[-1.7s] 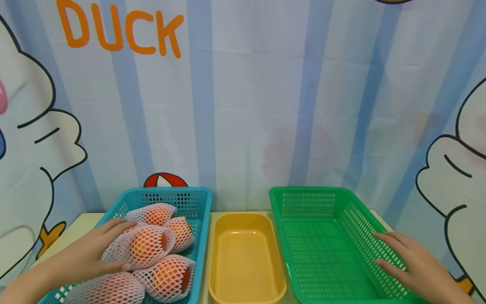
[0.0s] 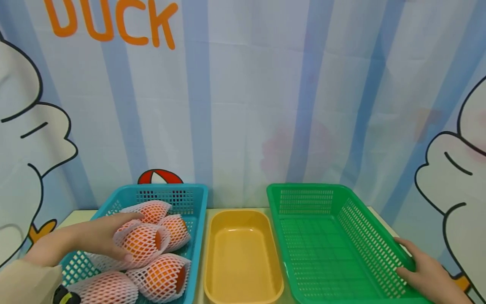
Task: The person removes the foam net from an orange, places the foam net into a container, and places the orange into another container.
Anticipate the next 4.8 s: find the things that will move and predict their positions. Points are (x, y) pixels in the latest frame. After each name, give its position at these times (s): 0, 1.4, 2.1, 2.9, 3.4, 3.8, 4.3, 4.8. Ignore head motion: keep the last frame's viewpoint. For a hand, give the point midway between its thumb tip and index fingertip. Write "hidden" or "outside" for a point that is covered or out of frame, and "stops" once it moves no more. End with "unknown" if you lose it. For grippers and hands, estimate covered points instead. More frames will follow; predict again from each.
orange: (141, 242) (146, 245) (144, 242) (130, 233) (130, 233) (134, 232) (138, 230) (150, 232)
white foam net: (140, 243) (147, 246) (145, 243) (134, 233) (134, 234) (137, 233) (141, 231) (153, 232)
left hand: (148, 230) (158, 236) (156, 236) (147, 225) (147, 226) (150, 224) (155, 221) (166, 223)

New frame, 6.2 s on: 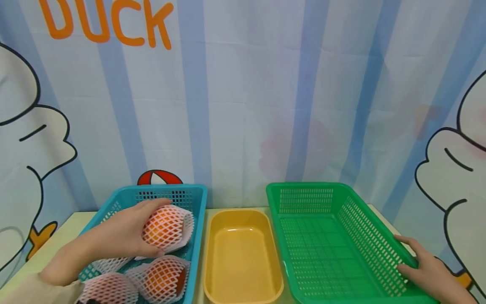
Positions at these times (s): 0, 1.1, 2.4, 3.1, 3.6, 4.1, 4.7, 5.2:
orange: (162, 229) (174, 227) (190, 231) (201, 228) (209, 225) (219, 222) (227, 221) (234, 219)
white foam net: (166, 229) (178, 227) (194, 231) (204, 228) (213, 225) (222, 222) (230, 221) (237, 219)
left hand: (176, 220) (186, 220) (198, 223) (208, 220) (215, 217) (223, 215) (231, 214) (238, 211)
right hand: (382, 243) (383, 245) (370, 230) (355, 218) (340, 213) (318, 202) (292, 204) (272, 209)

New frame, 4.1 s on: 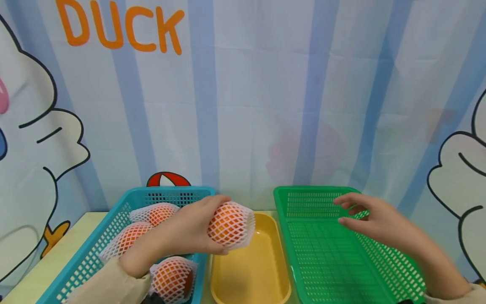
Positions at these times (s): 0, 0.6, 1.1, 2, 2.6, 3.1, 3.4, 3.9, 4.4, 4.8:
orange: (227, 225) (236, 224) (243, 223) (250, 221) (253, 218) (256, 215) (257, 214) (260, 216) (268, 215) (278, 213)
white foam net: (230, 225) (239, 224) (246, 223) (253, 221) (253, 218) (256, 215) stops
left hand: (232, 218) (239, 217) (246, 215) (254, 214) (256, 211) (260, 208) (261, 209) (258, 214) (251, 210) (249, 208)
right hand: (327, 206) (301, 208) (280, 213) (266, 212) (258, 209) (259, 208) (258, 207) (263, 210) (269, 207) (277, 203)

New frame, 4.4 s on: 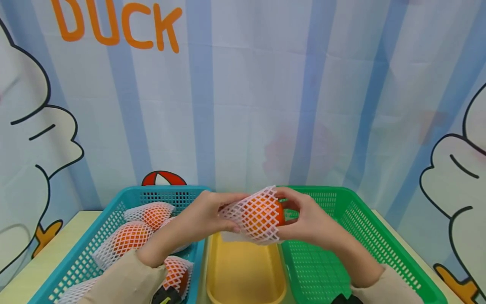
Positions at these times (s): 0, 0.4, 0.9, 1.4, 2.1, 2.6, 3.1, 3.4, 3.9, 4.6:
orange: (264, 215) (274, 212) (283, 210) (290, 209) (299, 207) (301, 223) (299, 234) stops
white foam net: (252, 217) (252, 214) (251, 214) (251, 212) (245, 225) (235, 247) (241, 246) stops
left hand: (247, 209) (245, 208) (245, 208) (244, 207) (239, 217) (239, 217) (240, 212) (237, 215) (236, 216) (221, 214)
right hand: (265, 206) (273, 203) (279, 200) (287, 198) (294, 197) (291, 214) (289, 223) (287, 224) (287, 217) (310, 200)

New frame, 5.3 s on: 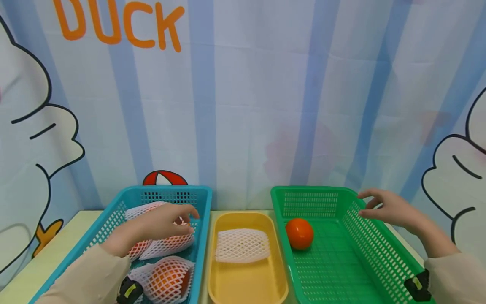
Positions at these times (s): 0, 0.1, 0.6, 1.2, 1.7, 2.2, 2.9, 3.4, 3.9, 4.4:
orange in white foam net: (166, 279) (166, 279) (166, 279) (166, 279) (166, 279) (170, 279) (171, 281) (172, 281) (172, 273) (177, 263)
left hand: (202, 221) (198, 223) (182, 238) (180, 251) (184, 258) (179, 260) (180, 266) (178, 270) (179, 262) (180, 255)
right hand: (347, 202) (351, 205) (371, 220) (382, 238) (384, 244) stops

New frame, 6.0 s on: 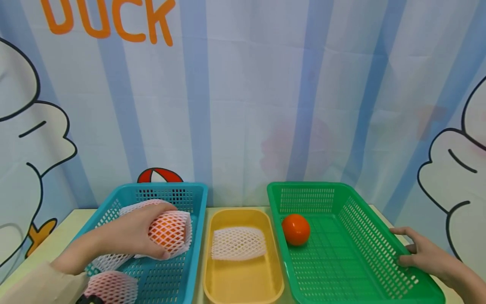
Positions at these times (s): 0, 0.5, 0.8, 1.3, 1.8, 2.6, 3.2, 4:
orange in white foam net: (168, 234) (173, 232) (177, 231) (182, 229) (184, 231) (192, 228) (199, 227) (208, 226)
left hand: (180, 226) (184, 224) (188, 222) (193, 220) (196, 222) (203, 222) (209, 219) (218, 219)
right hand: (382, 237) (382, 238) (382, 237) (383, 238) (381, 238) (380, 219) (367, 213) (347, 209)

